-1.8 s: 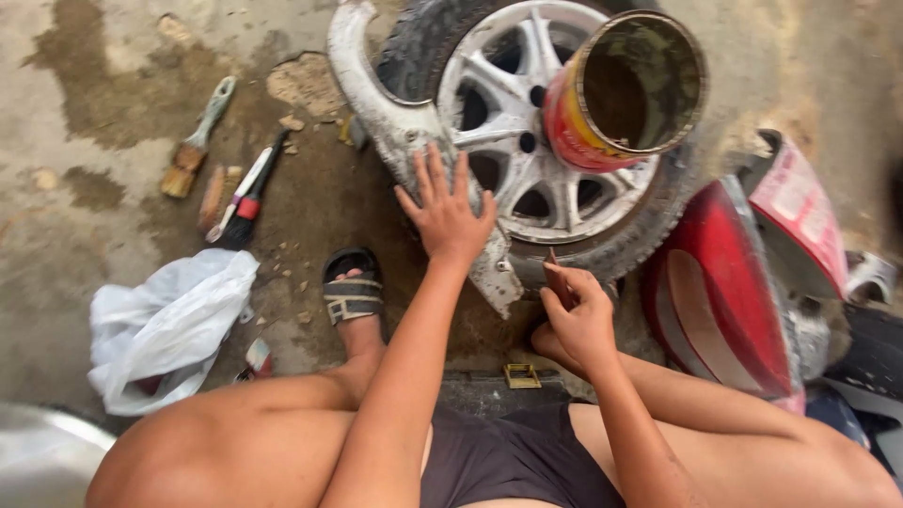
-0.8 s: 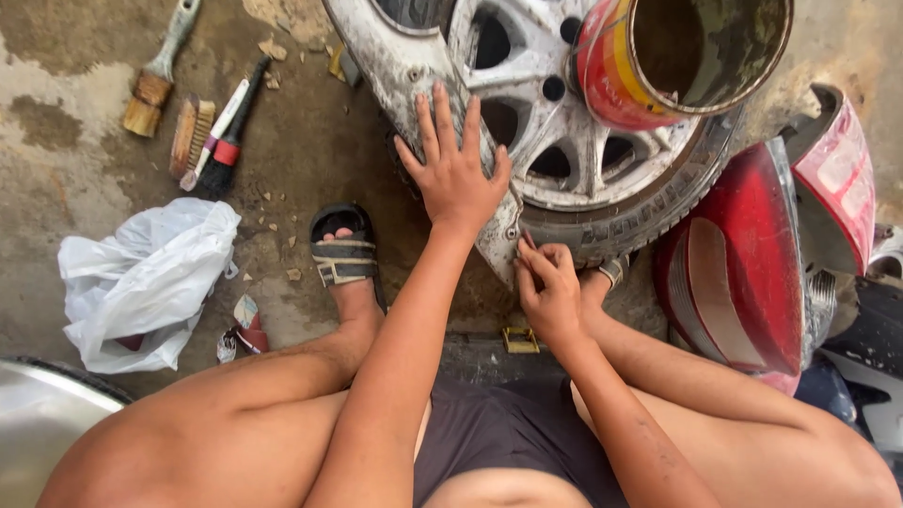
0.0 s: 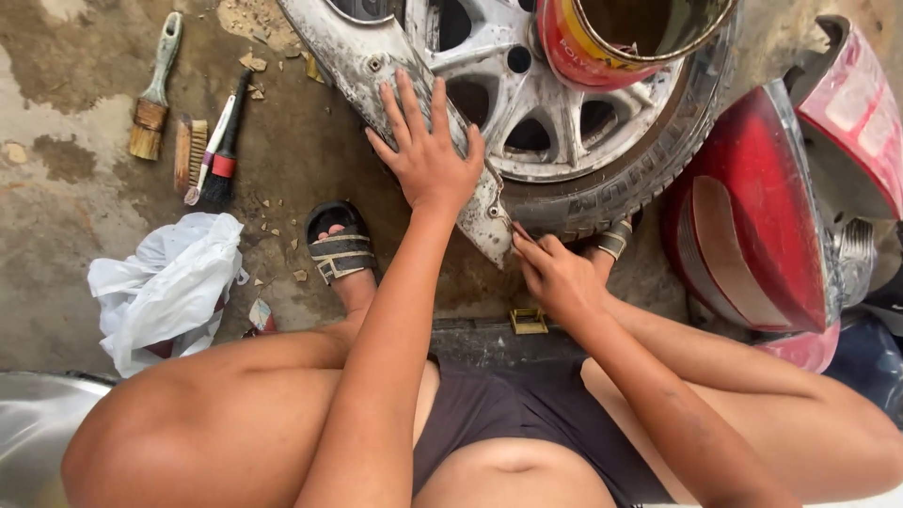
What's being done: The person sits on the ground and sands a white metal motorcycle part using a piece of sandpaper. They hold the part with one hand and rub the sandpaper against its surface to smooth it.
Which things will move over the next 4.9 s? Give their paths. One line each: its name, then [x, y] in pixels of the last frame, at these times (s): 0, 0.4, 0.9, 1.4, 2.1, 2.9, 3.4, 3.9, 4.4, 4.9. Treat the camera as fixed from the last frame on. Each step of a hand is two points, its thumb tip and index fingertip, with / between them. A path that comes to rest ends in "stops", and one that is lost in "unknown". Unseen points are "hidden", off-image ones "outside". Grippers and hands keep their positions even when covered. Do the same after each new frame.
folded reddish-brown sandpaper: [521, 233] [512, 217] [518, 232] [509, 219] [527, 239] [564, 244] [588, 247] [593, 251] [550, 229] [525, 242]
left hand: [471, 124]/[437, 74] [473, 123]/[438, 75] [473, 121]/[437, 73] [476, 124]/[438, 78] [475, 127]/[438, 81] [476, 128]/[439, 80] [473, 132]/[440, 87] [474, 133]/[441, 87] [492, 149]/[443, 80] [482, 135]/[440, 77]
right hand: [518, 257]/[517, 241] [508, 238]/[505, 221] [514, 254]/[510, 232] [505, 240]/[501, 220] [516, 259]/[516, 233] [539, 207]/[538, 183] [602, 226]/[584, 225] [612, 230]/[578, 231] [541, 252]/[546, 232] [513, 260]/[516, 235]

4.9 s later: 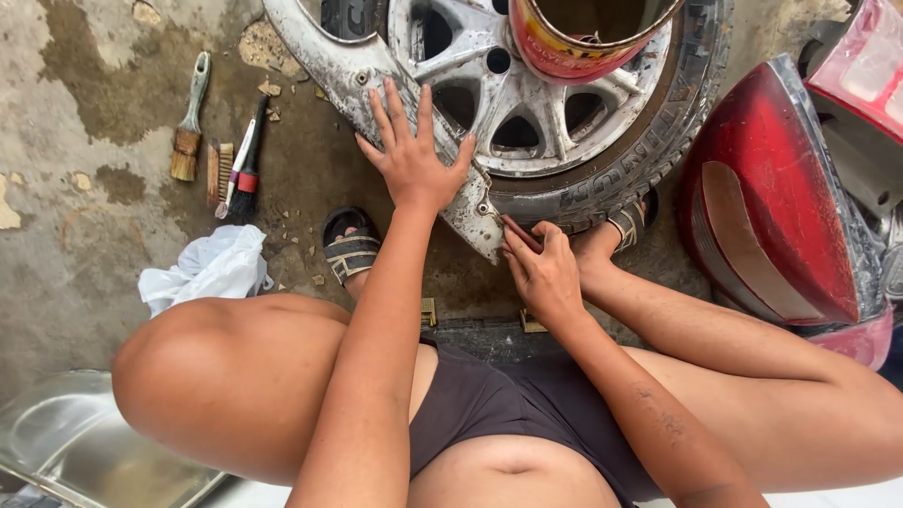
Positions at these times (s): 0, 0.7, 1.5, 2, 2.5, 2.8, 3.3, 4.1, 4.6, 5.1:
folded reddish-brown sandpaper: [521, 234] [519, 229] [517, 229] [572, 206] [574, 241] [572, 244] [541, 254] [552, 225] [590, 222] [595, 208]
left hand: [471, 133]/[425, 82] [471, 130]/[424, 81] [472, 129]/[427, 82] [473, 131]/[429, 81] [469, 131]/[430, 82] [468, 133]/[429, 83] [469, 136]/[427, 87] [499, 120]/[471, 85] [619, 213]/[610, 175] [603, 194]/[592, 164]
right hand: [510, 252]/[510, 227] [511, 246]/[507, 225] [509, 244]/[506, 224] [569, 229]/[565, 251] [586, 220]/[563, 212] [587, 223]/[556, 217] [542, 243]/[536, 228] [565, 227]/[572, 216] [608, 210]/[611, 187] [607, 207]/[603, 198]

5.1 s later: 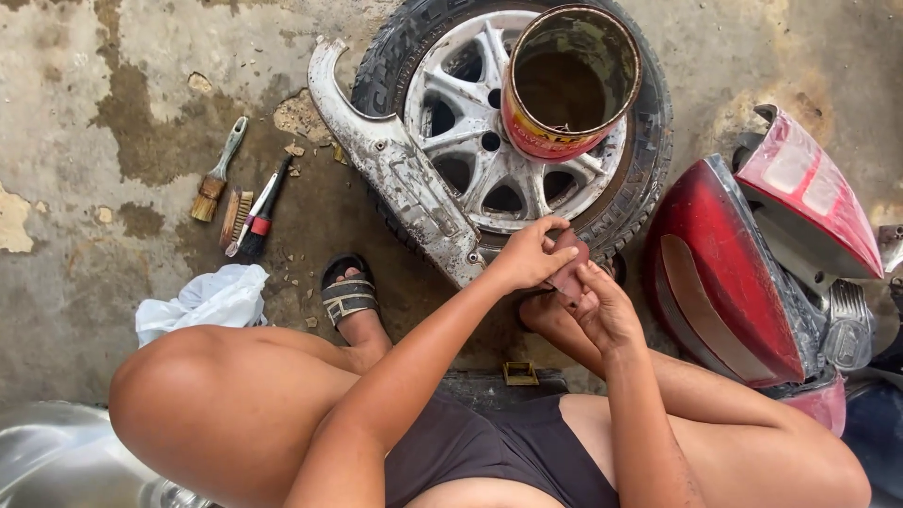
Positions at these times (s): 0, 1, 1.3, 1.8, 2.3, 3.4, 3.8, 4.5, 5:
folded reddish-brown sandpaper: [569, 264] [579, 243] [553, 247] [503, 260] [507, 258] [515, 245] [508, 250] [504, 261] [500, 233]
left hand: [574, 251]/[566, 228] [562, 241]/[563, 247] [531, 255]/[523, 217] [440, 205]/[418, 168] stops
right hand: [578, 263]/[575, 256] [557, 259]/[559, 251] [530, 266]/[528, 262] [500, 282]/[487, 276] [499, 285]/[486, 278] [488, 270]/[485, 250] [480, 271]/[481, 250] [475, 282]/[475, 254] [512, 244]/[502, 226]

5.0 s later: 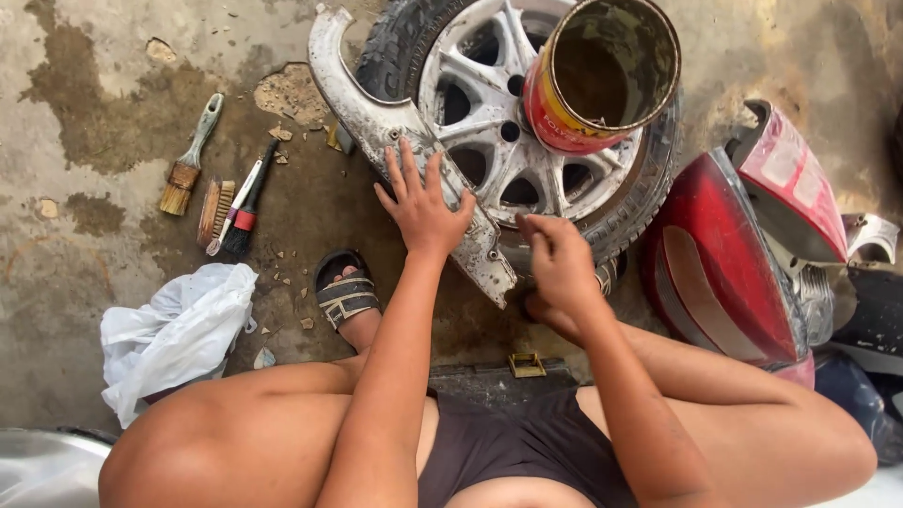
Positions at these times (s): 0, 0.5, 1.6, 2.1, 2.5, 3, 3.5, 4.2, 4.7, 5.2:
folded reddish-brown sandpaper: [526, 229] [520, 297] [540, 272] [522, 255] [521, 260] [521, 262] [523, 243] [518, 244] [503, 297] [500, 290]
right hand: [539, 240]/[528, 221] [527, 271]/[517, 267] [533, 277]/[533, 259] [509, 279]/[498, 269] [505, 272]/[498, 265] [502, 276]/[500, 270] [492, 258]/[491, 257] [489, 258]/[492, 256] [490, 262]/[495, 260] [489, 254]/[498, 251]

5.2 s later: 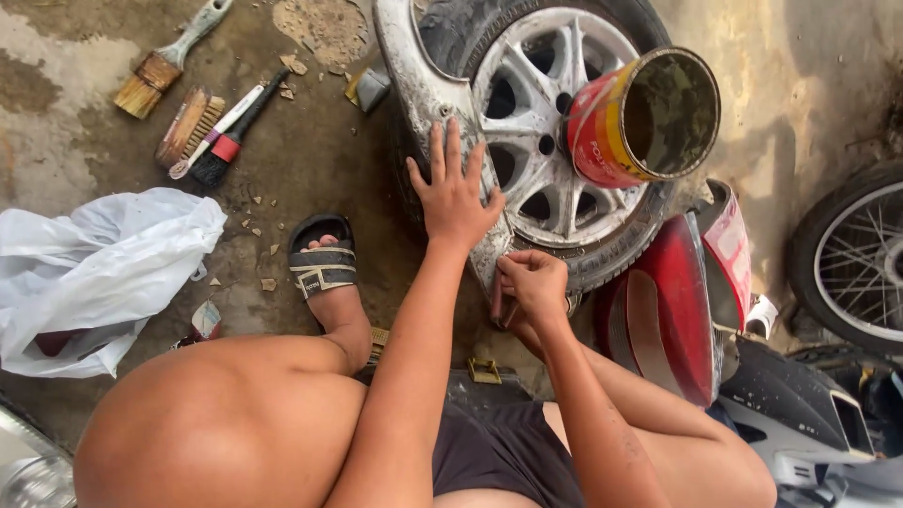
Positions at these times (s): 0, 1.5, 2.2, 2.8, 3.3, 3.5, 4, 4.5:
folded reddish-brown sandpaper: [501, 296] [500, 286] [484, 286] [493, 280] [487, 288] [488, 288] [496, 284] [508, 275]
right hand: [501, 258]/[507, 258] [499, 288]/[514, 253] [496, 275]/[501, 259] [501, 275]/[505, 261] [496, 279]/[499, 260] [497, 274]/[499, 257] [505, 266]/[507, 263] [514, 257]/[519, 258]

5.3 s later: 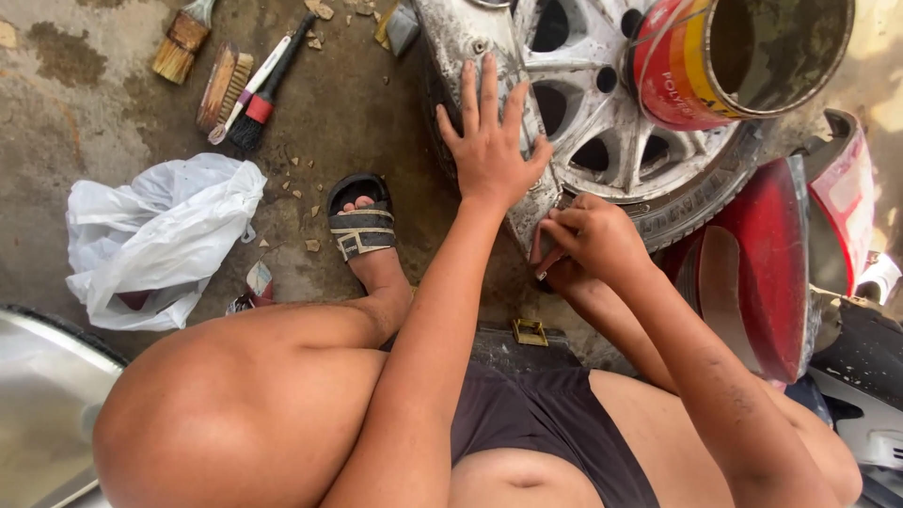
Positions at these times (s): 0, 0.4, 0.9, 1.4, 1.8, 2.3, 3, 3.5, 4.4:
folded reddish-brown sandpaper: [545, 248] [517, 291] [567, 286] [574, 271] [585, 270] [559, 238] [558, 232] [554, 226] [551, 225]
right hand: [546, 226]/[552, 226] [514, 269]/[514, 266] [570, 263]/[578, 270] [569, 267]/[565, 240] [582, 255]/[576, 247] [558, 233]/[565, 243] [555, 227]/[557, 225] [553, 228]/[564, 231] [549, 228]/[564, 231]

